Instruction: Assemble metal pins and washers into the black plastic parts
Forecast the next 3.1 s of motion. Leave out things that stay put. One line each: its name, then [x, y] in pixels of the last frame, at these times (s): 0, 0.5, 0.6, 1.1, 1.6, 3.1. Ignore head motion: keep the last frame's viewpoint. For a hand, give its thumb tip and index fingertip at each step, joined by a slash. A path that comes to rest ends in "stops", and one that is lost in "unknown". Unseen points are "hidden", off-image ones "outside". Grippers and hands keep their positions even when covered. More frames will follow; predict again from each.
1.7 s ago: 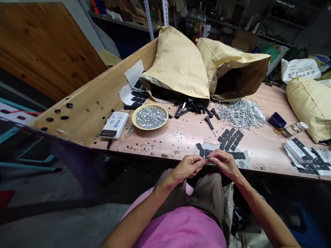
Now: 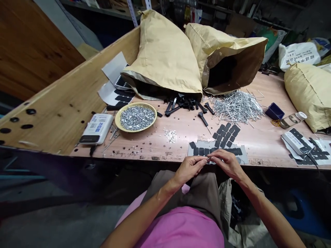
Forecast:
left hand: [209, 159]/[211, 161] [205, 158]/[209, 157] [205, 160]/[209, 159] [207, 167]/[212, 167] [207, 166]/[210, 168] [208, 160]/[212, 161]
right hand: [211, 157]/[205, 157] [209, 157]/[203, 155] [209, 158]/[204, 157] [211, 166]/[207, 166] [211, 165]/[209, 166] [214, 158]/[210, 160]

